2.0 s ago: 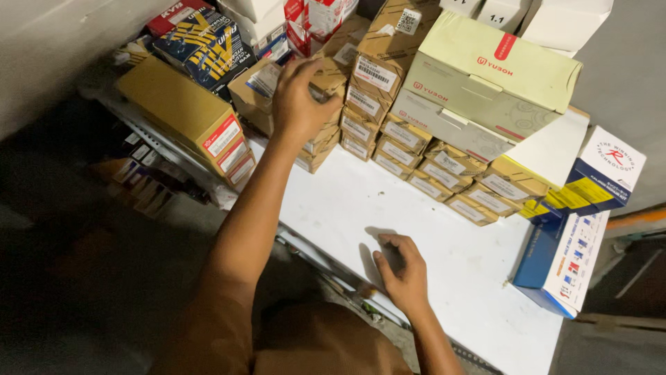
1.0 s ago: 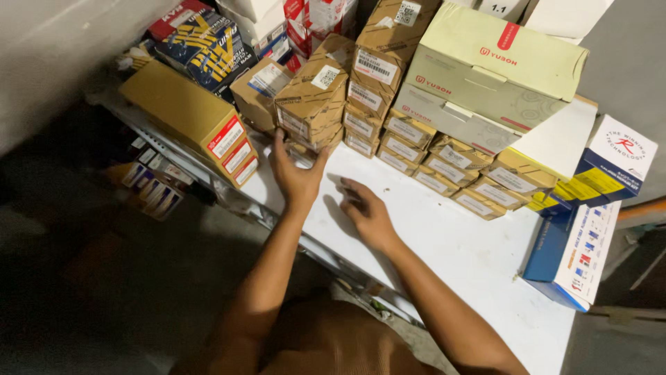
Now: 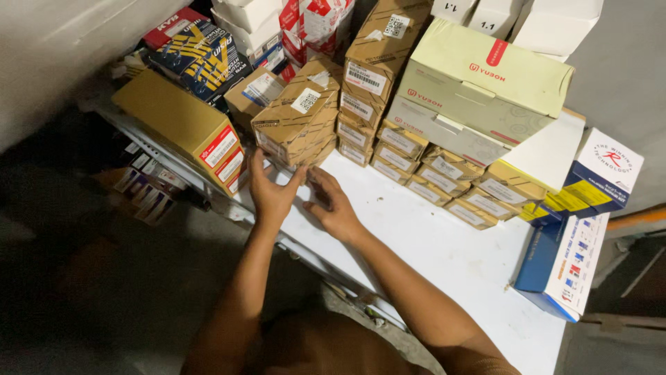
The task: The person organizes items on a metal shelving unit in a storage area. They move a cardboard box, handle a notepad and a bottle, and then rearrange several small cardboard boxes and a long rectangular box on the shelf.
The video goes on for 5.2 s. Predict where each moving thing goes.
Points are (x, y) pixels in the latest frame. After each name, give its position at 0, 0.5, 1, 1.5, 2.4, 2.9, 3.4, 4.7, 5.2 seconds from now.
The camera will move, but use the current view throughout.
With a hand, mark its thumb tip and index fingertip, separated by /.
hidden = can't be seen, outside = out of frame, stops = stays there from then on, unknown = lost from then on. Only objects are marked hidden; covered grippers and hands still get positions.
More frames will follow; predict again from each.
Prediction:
short stack of brown Toyota boxes: (297, 120) (299, 112) (287, 131) stops
tall stack of brown Toyota boxes: (373, 73) (373, 73) (373, 73) (374, 74) (357, 97) (343, 116) (343, 118) (332, 115) (332, 115)
left hand: (306, 169)/(260, 145) (305, 147)/(254, 127) (354, 187)/(321, 157) (352, 159)/(333, 142) (347, 183)/(318, 163) (331, 202)/(302, 179) (326, 206)/(300, 183) (340, 219)/(309, 197) (383, 221)/(365, 197)
right hand: (308, 206)/(312, 170) (315, 193)/(321, 149) (354, 182)/(371, 159) (361, 179)/(374, 156) (349, 216)/(354, 178) (335, 239)/(339, 197) (332, 245)/(336, 202) (356, 243)/(351, 218) unknown

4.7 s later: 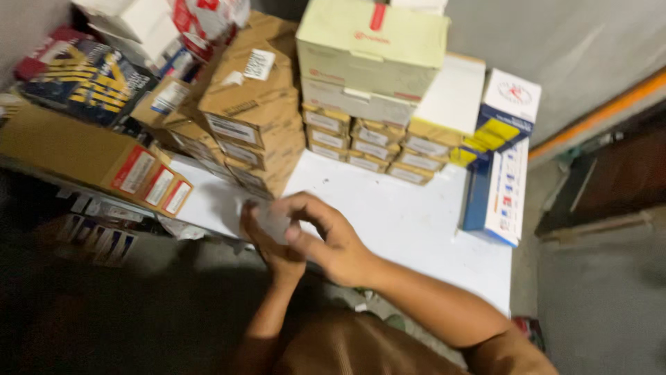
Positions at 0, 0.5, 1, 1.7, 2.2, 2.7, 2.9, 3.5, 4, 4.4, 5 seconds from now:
pile of small brown boxes and green Yuson boxes: (366, 106) (366, 106) (366, 106) (366, 106) (366, 106) (369, 107) (368, 108) (354, 131) (349, 132) (350, 132) (352, 138)
left hand: (283, 211)/(246, 198) (325, 203)/(302, 184) (339, 162)/(297, 147) (350, 149)/(295, 131) (356, 154)/(296, 133) (357, 151)/(299, 124) (356, 152)/(297, 126) (343, 175)/(287, 150) (340, 181)/(284, 155) (336, 185)/(283, 161) (334, 189)/(283, 164)

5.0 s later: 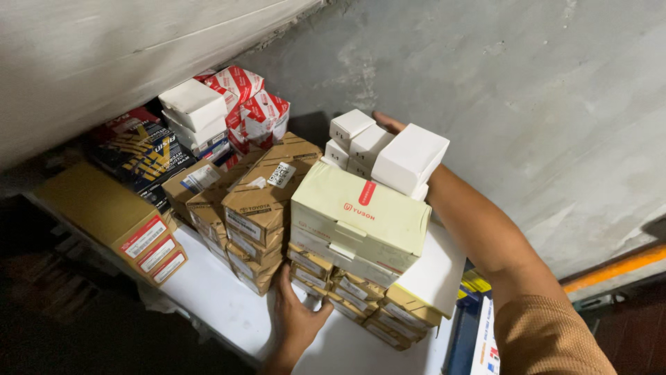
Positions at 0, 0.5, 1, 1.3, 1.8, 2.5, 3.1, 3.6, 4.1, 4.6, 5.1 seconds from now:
left hand: (327, 298)/(285, 263) (329, 299)/(284, 264) (326, 305)/(280, 267) (274, 300)/(244, 277) (259, 255)/(223, 226) (367, 305)/(281, 257) (338, 298)/(271, 265) (277, 232)/(211, 215) (278, 233)/(209, 212) (319, 294)/(268, 267) (318, 289)/(274, 258)

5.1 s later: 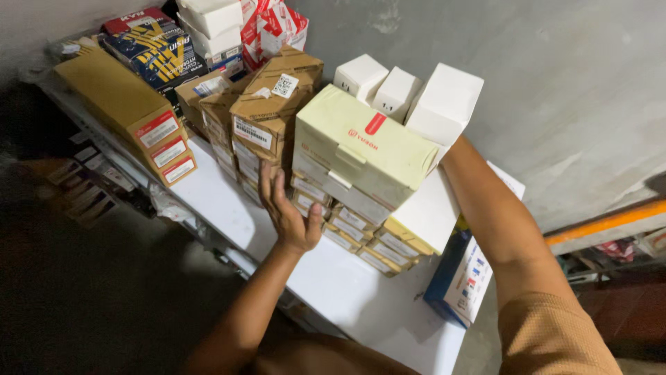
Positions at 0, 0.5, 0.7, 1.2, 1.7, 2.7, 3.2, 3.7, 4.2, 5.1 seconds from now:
tall stack of brown Toyota boxes: (268, 120) (263, 119) (263, 115) (253, 115) (253, 115) (253, 115) (252, 120) (261, 118) (248, 143) (248, 143)
pile of small brown boxes and green Yuson boxes: hidden (354, 193) (354, 193) (354, 193) (343, 185) (314, 188) (321, 184) (326, 185) (322, 191) (322, 191)
pair of larger white boxes: (444, 106) (444, 106) (444, 106) (444, 106) (444, 106) (444, 106) (444, 106) (444, 106) (444, 106) (425, 120)
left hand: (316, 204)/(276, 169) (265, 166)/(222, 129) (264, 168)/(217, 135) (316, 222)/(286, 193) (300, 193)/(284, 173) (235, 178)/(230, 172) (229, 111)/(220, 82) (246, 107)/(246, 84) (312, 80)/(351, 27) (355, 114)/(387, 81)

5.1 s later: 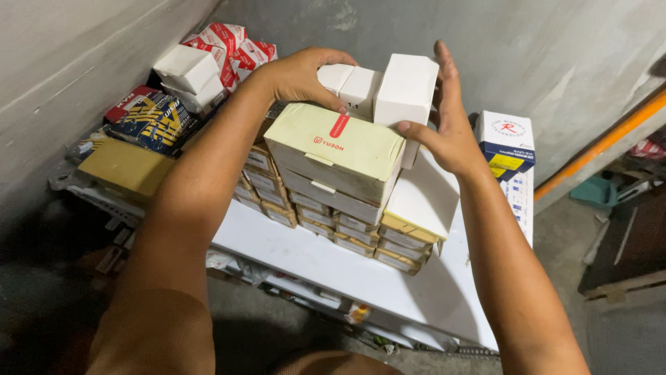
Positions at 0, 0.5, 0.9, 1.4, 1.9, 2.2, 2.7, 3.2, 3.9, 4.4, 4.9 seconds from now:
bunch of small white boxes marked 1.1: (349, 87) (352, 84) (348, 86) (349, 87) (338, 68) (313, 62) (304, 100) (311, 103) (312, 103) (227, 119) (133, 165)
pair of larger white boxes: (406, 96) (408, 91) (404, 94) (403, 93) (402, 68) (385, 53) (373, 104) (379, 100) (382, 95) (460, 78) (453, 106)
left hand: (341, 114)/(359, 75) (345, 111)/(362, 74) (330, 113)/(364, 72) (343, 114)/(359, 70) (333, 94)/(348, 41) (310, 91)/(323, 24) (294, 143)/(317, 62) (291, 134)/(327, 72) (294, 132)/(315, 81) (209, 165)/(222, 106) (125, 190)/(127, 156)
right hand: (401, 127)/(444, 47) (407, 117)/(452, 48) (402, 132)/(450, 45) (397, 126)/(445, 48) (393, 107)/(448, 20) (375, 105)/outside (364, 153)/(415, 52) (371, 149)/(420, 56) (372, 145)/(424, 54) (448, 125)/(497, 65) (464, 153)/(455, 101)

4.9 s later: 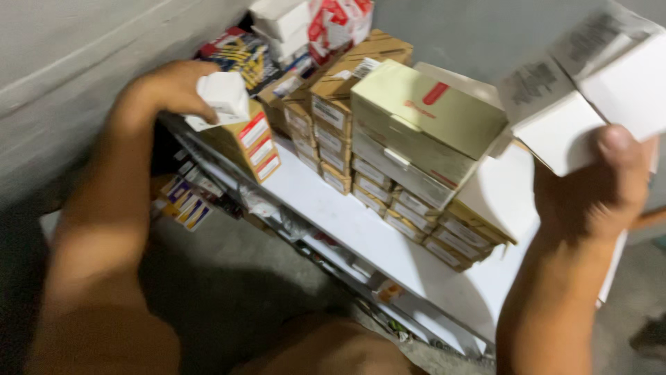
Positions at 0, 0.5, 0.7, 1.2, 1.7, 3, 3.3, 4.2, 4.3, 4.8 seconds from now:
bunch of small white boxes marked 1.1: (222, 99) (226, 90) (226, 90) (232, 85) (211, 88) (195, 83) stops
pair of larger white boxes: (585, 92) (580, 114) (579, 121) (572, 127) (576, 136) (570, 219) (537, 223) (459, 230) (458, 228) (445, 226)
left hand: (212, 120)/(218, 89) (214, 110)/(225, 82) (219, 110)/(225, 67) (246, 101)/(227, 59) (247, 96)/(163, 83) (240, 143)/(178, 144) (266, 145)/(205, 149) (214, 95)/(160, 81) (216, 95)/(162, 81) (222, 96)/(158, 77)
right hand: (603, 142)/(604, 81) (607, 168)/(607, 114) (607, 176)/(606, 121) (611, 174)/(605, 120) (615, 172)/(606, 126) (604, 254)/(609, 187) (554, 271)/(573, 195) (461, 278)/(508, 199) (460, 274)/(505, 198) (437, 261)/(492, 191)

